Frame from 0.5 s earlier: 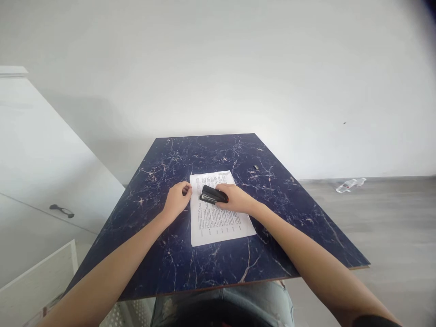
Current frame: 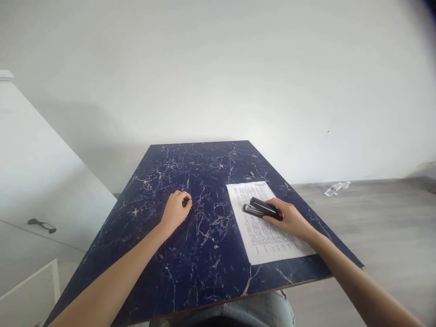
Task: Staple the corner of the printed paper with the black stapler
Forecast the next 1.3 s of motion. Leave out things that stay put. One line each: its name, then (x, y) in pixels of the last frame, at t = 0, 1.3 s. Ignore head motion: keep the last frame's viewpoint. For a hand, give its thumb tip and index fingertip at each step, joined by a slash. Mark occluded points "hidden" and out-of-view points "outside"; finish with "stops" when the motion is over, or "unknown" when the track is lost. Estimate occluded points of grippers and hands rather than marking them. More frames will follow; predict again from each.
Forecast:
black stapler: (263, 210) (272, 211)
printed paper sheets: (264, 222) (273, 219)
left hand: (189, 201)/(191, 201) (181, 197)/(167, 207)
right hand: (266, 215)/(264, 207) (303, 200)/(297, 207)

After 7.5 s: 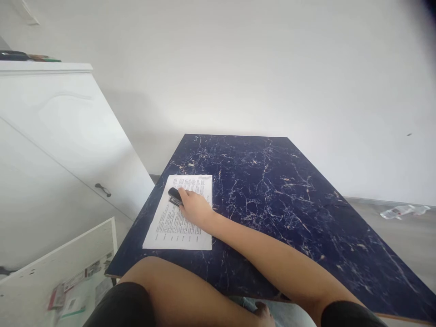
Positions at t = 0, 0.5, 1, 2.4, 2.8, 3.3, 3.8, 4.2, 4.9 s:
black stapler: (177, 198) (232, 190) (256, 171) (281, 181) (280, 180) (275, 179) stops
printed paper sheets: (182, 213) (237, 202) (251, 201) stops
right hand: (183, 204)/(180, 197) (235, 196)/(233, 189) (257, 179)/(255, 171) (282, 184)/(275, 173) (278, 180)/(272, 172) (277, 175)/(268, 172) stops

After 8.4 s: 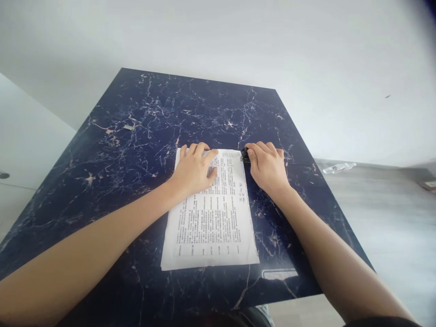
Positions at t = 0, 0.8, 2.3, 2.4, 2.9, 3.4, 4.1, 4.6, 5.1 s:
black stapler: (249, 156) (250, 156) (261, 144) (240, 156) (201, 177) (207, 177) (205, 178) (207, 180) (202, 183)
left hand: (215, 167)/(217, 154) (215, 167)/(217, 154) (210, 164)/(216, 153) (200, 154)/(210, 146) (148, 149)/(155, 143) (185, 181)/(194, 166) (160, 149)/(181, 148) (165, 149)/(178, 152) (167, 147)/(189, 155)
right hand: (252, 150)/(244, 150) (252, 150)/(245, 150) (263, 156)/(264, 144) (247, 167)/(246, 152) (207, 186)/(200, 169) (231, 169)/(218, 169) (226, 172)/(214, 171) (215, 188)/(215, 182) (227, 195)/(204, 200)

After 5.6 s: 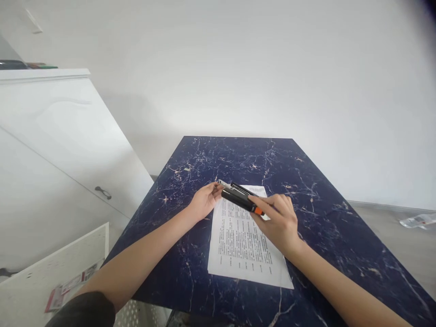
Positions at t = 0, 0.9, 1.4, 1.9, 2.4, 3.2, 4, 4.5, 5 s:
black stapler: (243, 199) (237, 206) (237, 206) (237, 206) (237, 206) (237, 206) (247, 199) stops
silver staple strip: hidden hidden hidden (188, 169) (189, 173) (215, 182) (224, 195) stops
left hand: (214, 183)/(216, 184) (234, 220)/(246, 214) (239, 227)/(249, 225) (184, 171)/(189, 170) (186, 177)/(192, 176) (215, 183)/(216, 182) (226, 197)/(229, 195) stops
right hand: (256, 207)/(249, 199) (251, 212)/(248, 197) (244, 225)/(237, 222) (303, 185)/(304, 184) (304, 186)/(306, 180) (244, 216)/(240, 203) (253, 205)/(251, 195) stops

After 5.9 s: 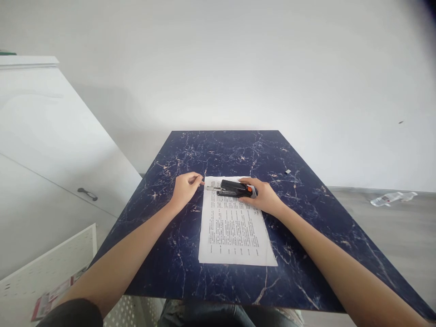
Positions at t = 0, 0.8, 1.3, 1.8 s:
black stapler: (237, 189) (236, 190) (243, 191) (288, 197)
printed paper sheets: (234, 220) (234, 220) (239, 223) (292, 231)
left hand: (204, 178)/(205, 181) (221, 190)/(222, 186) (208, 180)/(207, 182) (215, 187)/(214, 190)
right hand: (242, 197)/(240, 182) (243, 196)/(242, 185) (253, 200)/(251, 193) (304, 198)/(293, 188)

